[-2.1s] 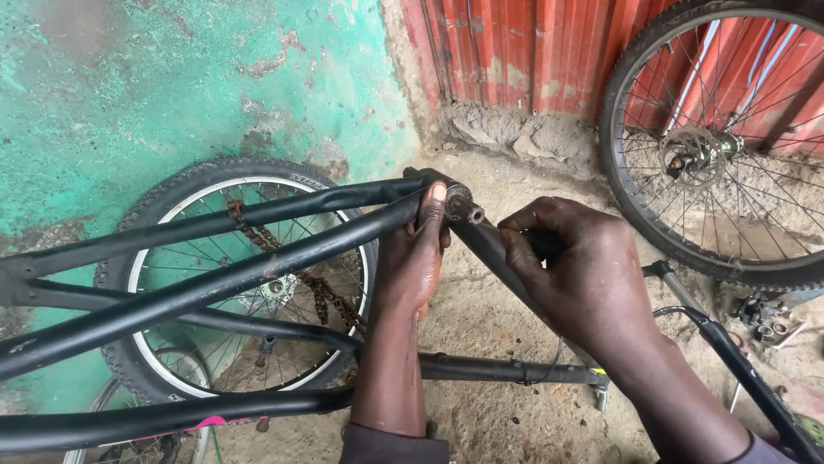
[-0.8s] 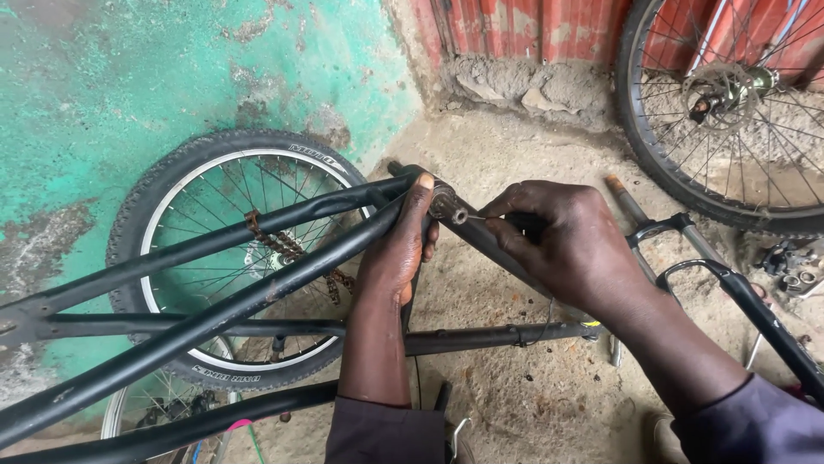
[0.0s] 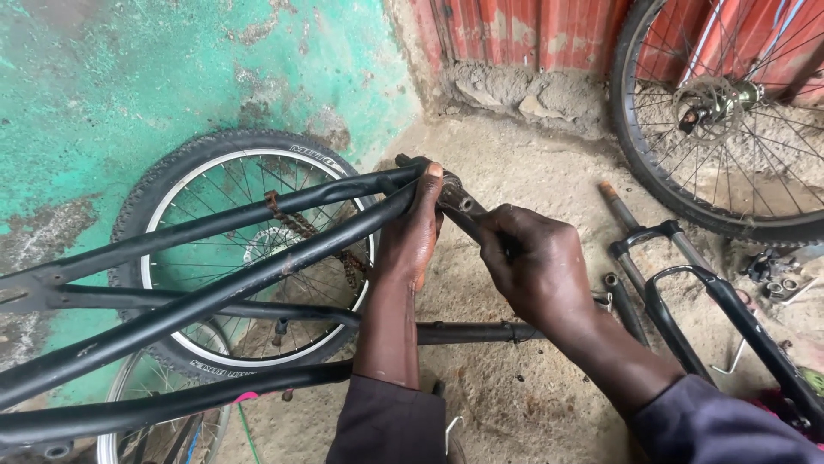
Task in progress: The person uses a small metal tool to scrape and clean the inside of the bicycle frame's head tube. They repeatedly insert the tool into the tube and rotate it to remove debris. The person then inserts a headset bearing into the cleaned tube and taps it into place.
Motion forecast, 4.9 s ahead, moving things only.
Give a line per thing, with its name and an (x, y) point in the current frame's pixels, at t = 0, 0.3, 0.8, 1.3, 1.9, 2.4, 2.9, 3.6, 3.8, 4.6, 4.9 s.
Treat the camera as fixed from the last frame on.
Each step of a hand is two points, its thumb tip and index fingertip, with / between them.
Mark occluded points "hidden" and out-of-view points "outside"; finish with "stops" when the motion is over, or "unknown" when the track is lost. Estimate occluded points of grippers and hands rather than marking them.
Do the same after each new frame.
black bicycle frame: (348, 232) (352, 227) (347, 229) (343, 228) (344, 230) (356, 222) (372, 215) (344, 219) (343, 213) (350, 213) (351, 204)
thin screwdriver with black handle: (496, 236) (498, 240) (499, 236) (500, 227) (480, 239) (469, 226) (479, 210) (525, 194) (522, 193) (528, 190) (541, 183)
left hand: (437, 166)/(399, 180) (438, 170)/(452, 186) (436, 166)/(405, 178) (433, 163)/(427, 184) (430, 161)/(438, 192) (442, 156)/(392, 179) (466, 146)/(457, 175) (430, 157)/(405, 176) (437, 153)/(419, 168) (443, 157)/(458, 165) (445, 166)/(455, 209)
right hand: (489, 234)/(484, 240) (490, 237)/(475, 240) (495, 233)/(487, 229) (488, 233)/(483, 247) (481, 240)/(469, 236) (479, 230)/(466, 220) (493, 207)/(475, 201) (515, 209)/(511, 204) (517, 201)/(505, 193) (523, 198)/(519, 186) (539, 194)/(532, 182)

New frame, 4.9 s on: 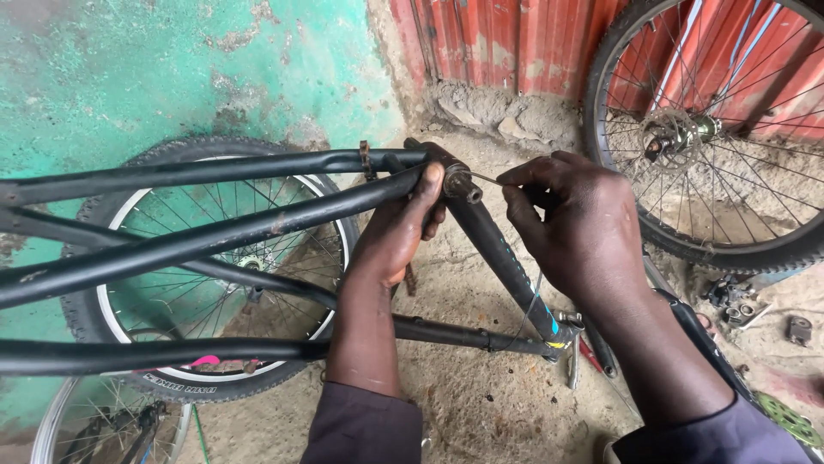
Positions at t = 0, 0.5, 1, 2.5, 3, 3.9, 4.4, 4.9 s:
black bicycle frame: (341, 204) (347, 201) (313, 178) (361, 158) (365, 159) stops
thin screwdriver with black handle: (518, 188) (524, 192) (510, 202) (506, 207) (521, 190) stops
left hand: (432, 171)/(440, 213) (439, 175)/(445, 213) (400, 157)/(413, 210) (441, 178)/(434, 210) (447, 183)/(441, 209) (447, 181)/(437, 210) (451, 183)/(441, 205) (451, 180)/(436, 203)
right hand: (516, 198)/(510, 188) (520, 198)/(512, 189) (503, 211)/(494, 194) (503, 208)/(496, 199) (518, 196)/(512, 200) (521, 198)/(519, 203) (514, 206)/(511, 203) (513, 197)/(506, 190)

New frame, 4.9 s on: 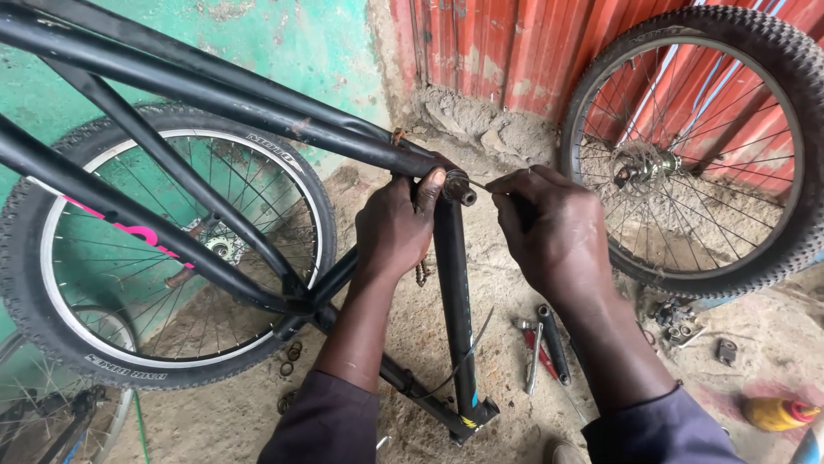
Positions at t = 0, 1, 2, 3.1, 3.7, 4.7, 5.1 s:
black bicycle frame: (358, 147) (369, 148) (358, 150) (361, 148) (335, 154) (359, 146) (366, 148)
thin screwdriver with black handle: (506, 196) (526, 185) (518, 189) (469, 215) (468, 222) (508, 192) (499, 210)
left hand: (439, 177)/(420, 200) (449, 176)/(432, 196) (437, 179)/(418, 194) (444, 175)/(425, 191) (418, 179)/(407, 195) (442, 173)/(424, 191) (451, 172)/(428, 194)
right hand: (500, 200)/(493, 193) (510, 190)/(532, 167) (509, 182)/(503, 187) (455, 235)/(456, 218) (465, 235)/(458, 220) (526, 174)/(491, 187) (488, 192)/(466, 196)

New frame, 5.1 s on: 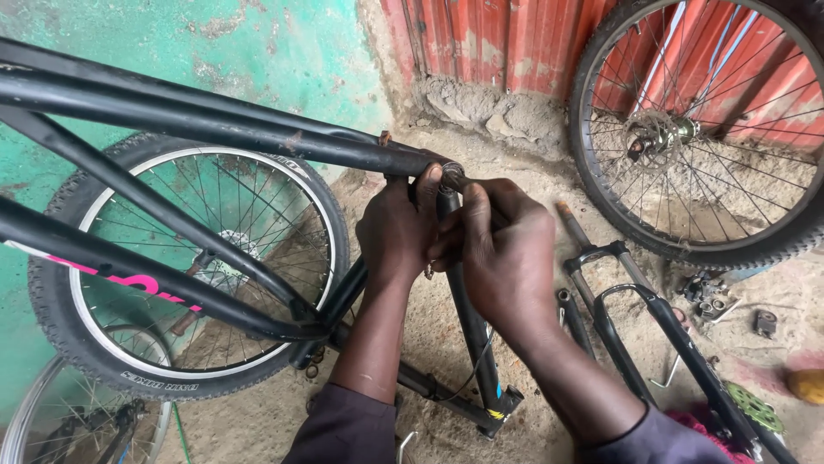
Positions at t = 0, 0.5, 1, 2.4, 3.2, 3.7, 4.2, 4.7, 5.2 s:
black bicycle frame: (350, 153) (348, 153) (343, 152) (322, 163) (330, 160) (340, 157) (331, 153) stops
thin screwdriver with black handle: (485, 205) (499, 184) (485, 196) (488, 202) (500, 191) (513, 184) (522, 178) (505, 185) (503, 193)
left hand: (437, 170)/(420, 193) (434, 171)/(419, 192) (429, 170)/(420, 185) (405, 179)/(406, 208) (415, 179)/(411, 203) (428, 177)/(424, 199) (416, 172)/(409, 203) stops
right hand: (471, 188)/(451, 194) (502, 165)/(480, 179) (473, 187)/(459, 188) (472, 207)/(463, 196) (496, 175)/(477, 188) (494, 170)/(476, 196) (518, 152)/(495, 192) (514, 164)/(488, 188) (503, 172)/(479, 193)

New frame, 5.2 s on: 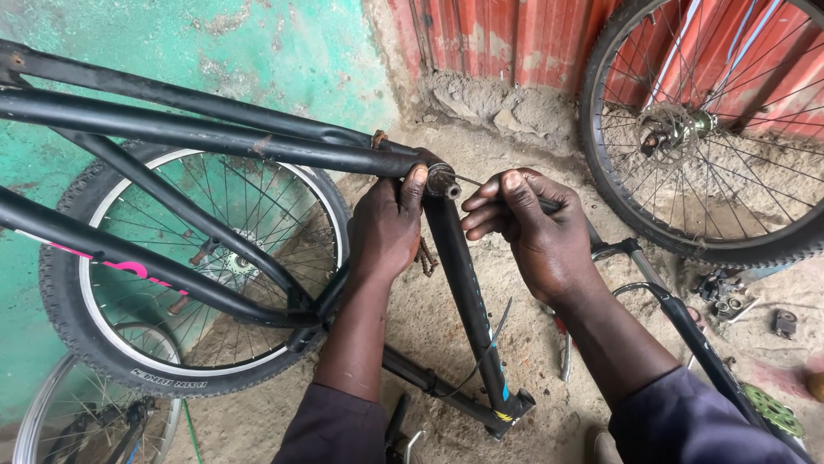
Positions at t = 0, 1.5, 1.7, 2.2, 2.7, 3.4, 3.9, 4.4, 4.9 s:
thin screwdriver with black handle: (509, 195) (508, 191) (502, 198) (515, 192) (489, 205) (490, 205) (495, 197) (503, 199) (502, 195)
left hand: (420, 172)/(415, 204) (409, 172)/(411, 206) (402, 174)/(406, 205) (408, 175)/(409, 207) (413, 175)/(411, 206) (422, 175)/(418, 204) (423, 182)/(420, 202) stops
right hand: (509, 173)/(484, 194) (511, 172)/(486, 182) (484, 198)/(484, 189) (503, 186)/(505, 185) (479, 204)/(470, 192) (486, 205)/(473, 193) (486, 199)/(478, 204) (498, 200)/(486, 194) (500, 205)/(484, 190)

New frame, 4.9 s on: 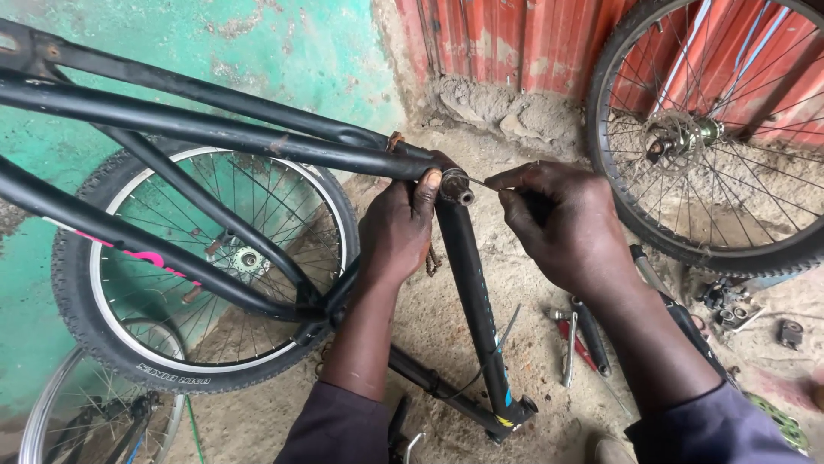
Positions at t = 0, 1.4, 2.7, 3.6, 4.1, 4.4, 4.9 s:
black bicycle frame: (348, 159) (364, 157) (336, 157) (326, 164) (329, 162) (336, 159) (360, 149)
thin screwdriver with black handle: (515, 192) (530, 193) (494, 215) (455, 237) (450, 233) (449, 225) (467, 205)
left hand: (433, 178)/(426, 196) (451, 184)/(445, 214) (421, 176)/(413, 207) (405, 178)/(410, 215) (415, 179)/(414, 209) (428, 176)/(417, 206) (446, 171)/(429, 181)
right hand: (513, 202)/(497, 187) (518, 202)/(521, 198) (489, 226)/(487, 228) (455, 233)/(431, 252) (454, 233)/(427, 249) (452, 225)/(422, 243) (479, 215)/(455, 214)

